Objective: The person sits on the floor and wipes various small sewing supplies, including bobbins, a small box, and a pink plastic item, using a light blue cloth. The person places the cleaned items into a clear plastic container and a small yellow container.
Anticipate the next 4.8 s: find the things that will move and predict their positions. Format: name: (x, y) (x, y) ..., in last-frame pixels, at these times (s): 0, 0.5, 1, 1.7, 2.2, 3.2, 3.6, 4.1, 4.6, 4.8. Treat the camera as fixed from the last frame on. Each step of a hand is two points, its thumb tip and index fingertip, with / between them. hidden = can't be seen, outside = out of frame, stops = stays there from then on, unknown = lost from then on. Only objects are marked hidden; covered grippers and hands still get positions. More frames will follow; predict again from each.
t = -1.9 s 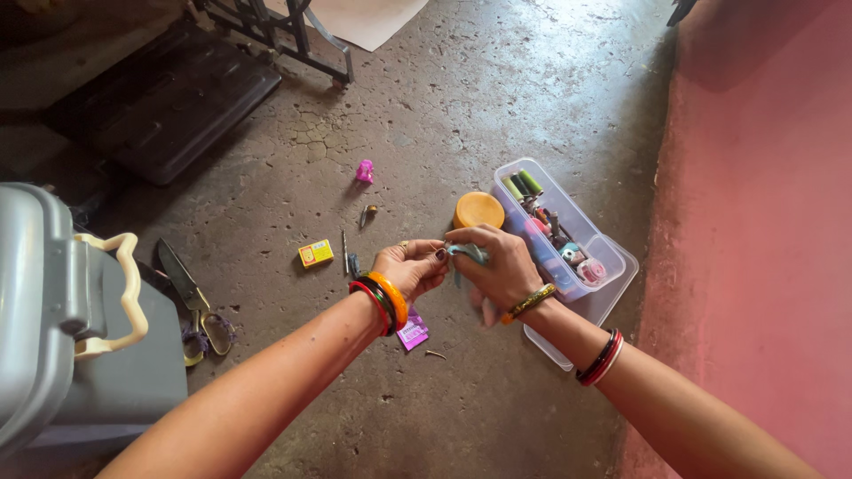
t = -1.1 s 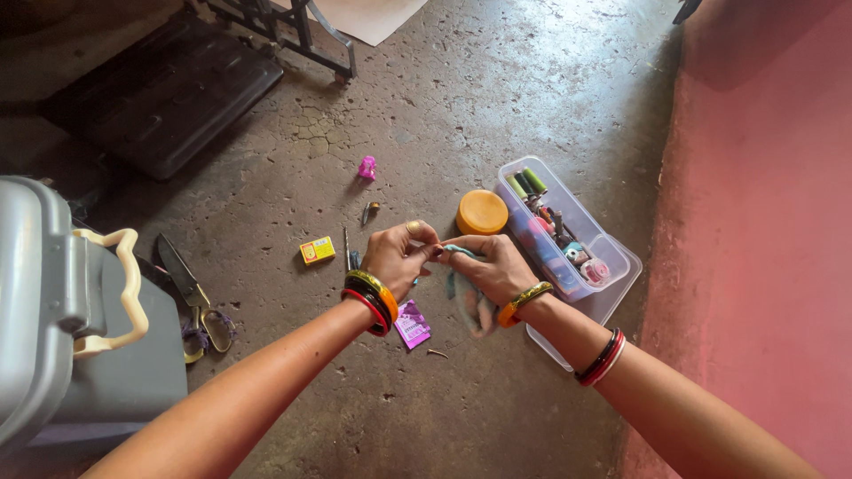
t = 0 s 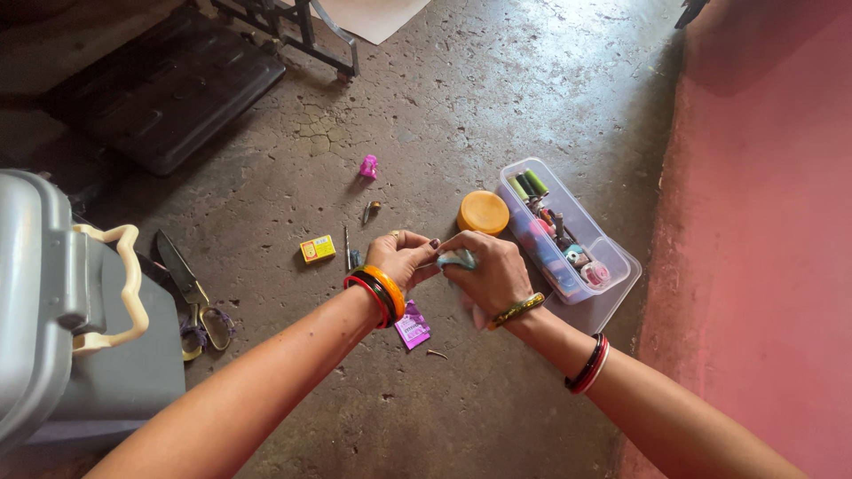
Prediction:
light blue cloth: (459, 266) (461, 266) (452, 264) (474, 272) (574, 247) (552, 236) (463, 262) (444, 274) (443, 304) (445, 297)
left hand: (434, 241)/(429, 242) (436, 250)/(429, 245) (438, 250)/(432, 241) (453, 253)/(445, 248) (447, 262)/(442, 259) (357, 267)/(350, 262) (348, 263)/(342, 250) (393, 274)/(398, 270) (440, 284)/(444, 279) (440, 277)/(443, 270)
right hand: (443, 265)/(444, 245) (447, 262)/(449, 251) (456, 262)/(456, 235) (469, 274)/(464, 251) (579, 237)/(581, 241) (550, 231)/(560, 221) (467, 266)/(467, 252) (445, 294)/(444, 264) (454, 292)/(458, 279) (457, 295)/(462, 277)

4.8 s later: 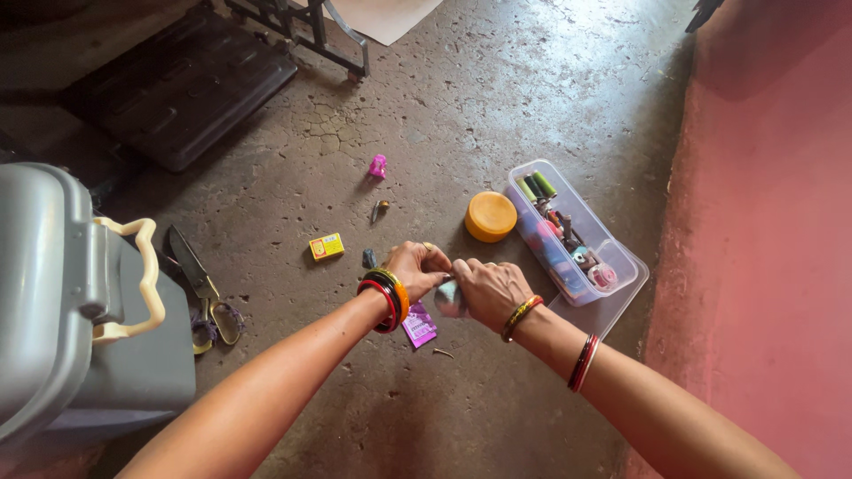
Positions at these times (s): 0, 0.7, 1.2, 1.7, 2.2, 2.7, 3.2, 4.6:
light blue cloth: (449, 295) (467, 273) (548, 225) (500, 225) (439, 262) (440, 265) (452, 279) (453, 297)
small brass bobbin: (383, 204) (383, 204) (383, 204) (383, 204) (402, 214) (422, 226) (444, 238) (450, 257)
left hand: (443, 275)/(447, 268) (434, 260)/(435, 250) (391, 269)/(393, 266) (380, 237)/(378, 217) (377, 218)/(386, 196) (392, 223)/(392, 213) (441, 250)/(441, 242) (448, 262)/(457, 247)
right hand: (460, 293)/(466, 275) (478, 270)/(482, 256) (563, 220)/(569, 225) (508, 217)/(518, 223) (443, 266)/(455, 264) (445, 269)/(459, 268) (452, 266)/(457, 242) (451, 265)/(454, 260)

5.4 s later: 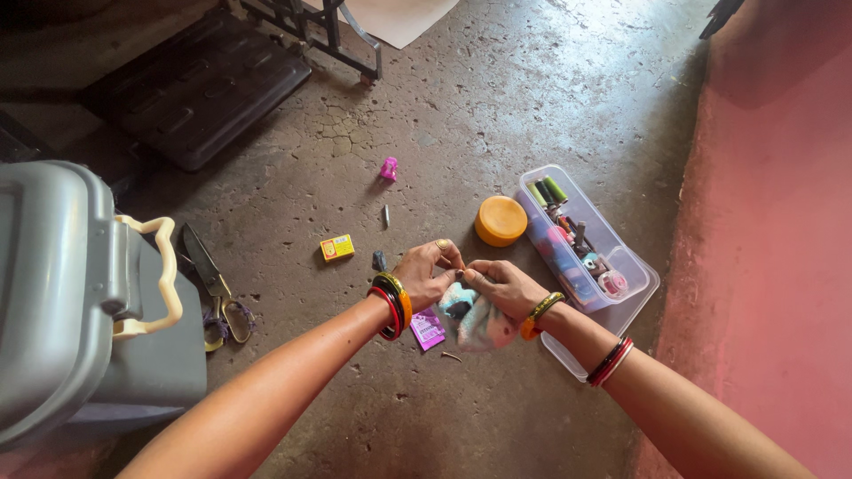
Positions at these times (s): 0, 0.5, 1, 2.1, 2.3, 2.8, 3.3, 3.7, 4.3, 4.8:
light blue cloth: (470, 313) (463, 315) (467, 306) (586, 274) (585, 271) (586, 270) (584, 266) (578, 268) (433, 269) (432, 273)
left hand: (456, 272)/(456, 269) (456, 270)/(453, 268) (460, 263)/(460, 264) (455, 273)/(451, 269) (457, 274)/(454, 271) (459, 279)/(456, 276) (456, 283)/(453, 280) (436, 278)/(434, 275) (378, 232)/(383, 226) (388, 225)/(391, 211)
right hand: (464, 276)/(463, 285) (454, 286)/(459, 282) (454, 283)/(464, 261) (594, 257)/(592, 247) (594, 261)/(590, 250) (598, 263)/(596, 249) (595, 256)/(590, 245) (590, 239)/(591, 235) (443, 250)/(444, 231) (446, 283)/(441, 256)

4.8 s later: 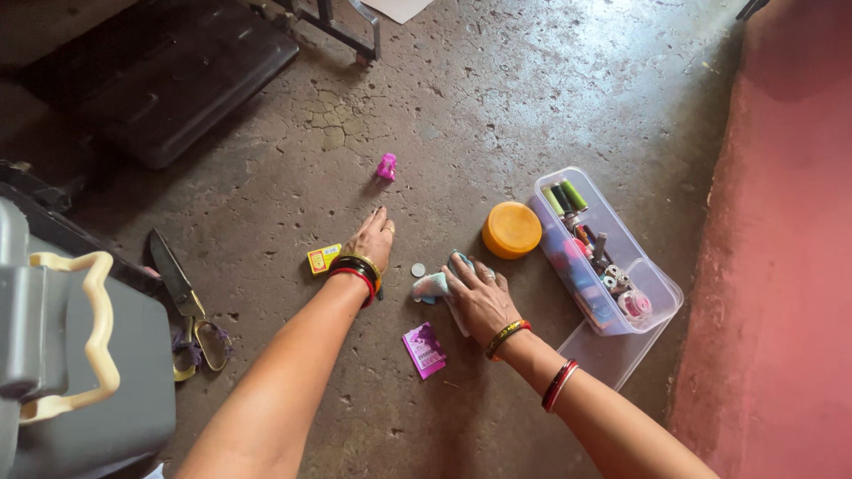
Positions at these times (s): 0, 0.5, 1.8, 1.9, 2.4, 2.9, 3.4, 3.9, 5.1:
light blue cloth: (435, 289) (459, 280) (480, 291) (478, 294) (495, 304) (517, 281) (590, 266) (539, 265) (468, 298)
short silver metal piece: hidden hidden (465, 286) (462, 289) (461, 281) (504, 256) hidden hidden hidden
left hand: (386, 229)/(390, 214) (400, 247)/(401, 229) (476, 282)/(481, 273) (471, 285)/(476, 278) (443, 261)/(441, 278) (463, 269)/(465, 280) (385, 280)/(391, 277) (390, 282)/(364, 273) (466, 324)/(476, 307)
right hand: (450, 300)/(446, 269) (478, 292)/(470, 264) (496, 281)/(496, 261) (496, 281)/(494, 263) (502, 291)/(491, 258) (516, 264)/(517, 256) (601, 240)/(612, 233) (539, 261)/(550, 241) (467, 305)/(471, 283)

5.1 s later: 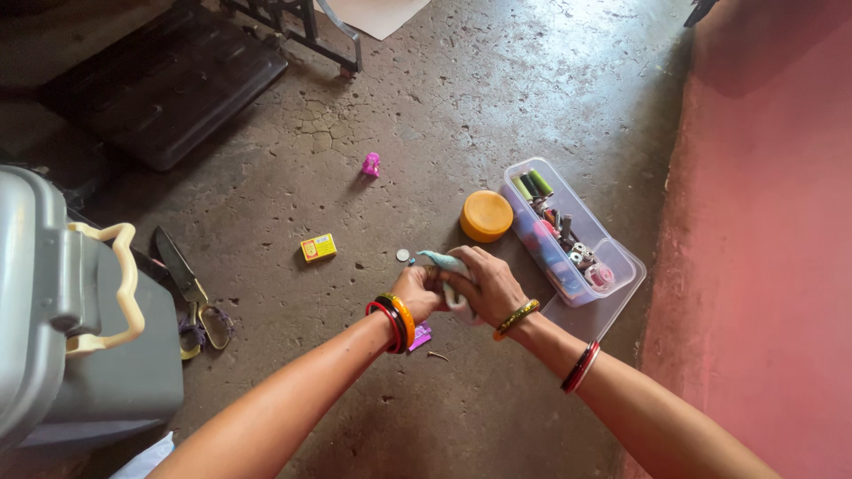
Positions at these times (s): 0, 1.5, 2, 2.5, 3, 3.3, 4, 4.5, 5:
light blue cloth: (449, 270) (463, 261) (526, 229) (565, 226) (455, 293) (452, 292) (454, 292) (465, 285) (509, 277)
left hand: (451, 301)/(459, 285) (450, 285)/(450, 278) (448, 272)/(450, 271) (388, 272)/(387, 268) (416, 273)/(410, 253) (423, 285)/(413, 256) (419, 280)/(412, 266) (456, 277)/(454, 255) (458, 291)/(469, 267)
right hand: (448, 276)/(451, 257) (463, 257)/(471, 238) (534, 236)/(523, 227) (569, 215)/(578, 217) (468, 295)/(454, 277) (464, 299)/(454, 279) (468, 299)/(452, 274) (468, 291)/(455, 270) (506, 284)/(505, 261)

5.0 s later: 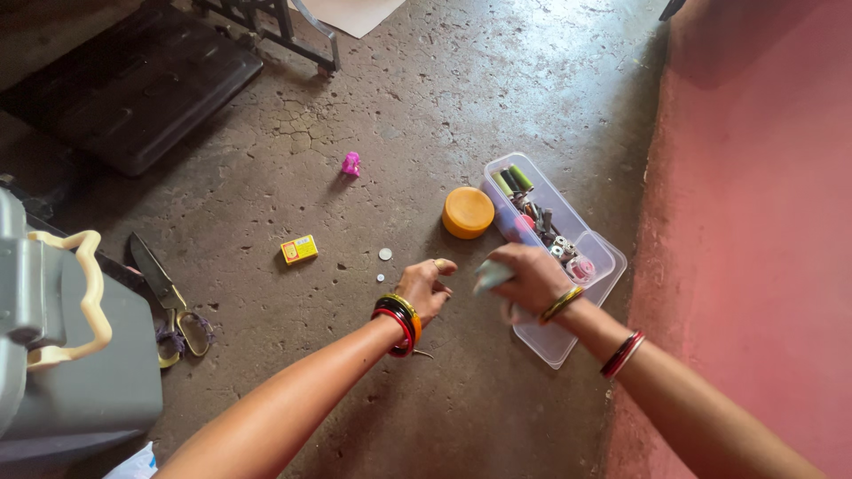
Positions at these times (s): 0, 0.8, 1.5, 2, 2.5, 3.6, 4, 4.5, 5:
light blue cloth: (493, 277) (562, 250) (457, 301) (441, 275) (458, 283) (480, 267) (438, 269) (446, 264) (467, 272)
yellow matchbox: (298, 249) (298, 249) (298, 249) (298, 249) (298, 249) (311, 251) (412, 268) (430, 271) (449, 274)
left hand: (443, 293)/(454, 267) (384, 266)/(384, 247) (389, 261)/(382, 251) (432, 270)/(433, 265) (454, 259)/(459, 267) (303, 263)/(308, 234) (419, 273)/(411, 254) (452, 270)/(464, 266) (453, 281)/(448, 271)
right hand: (490, 285)/(488, 261) (563, 253)/(565, 243) (460, 301)/(454, 279) (451, 281)/(442, 252) (469, 284)/(458, 267) (499, 266)/(487, 239) (439, 258)/(438, 235) (458, 269)/(462, 243) (463, 273)/(464, 267)

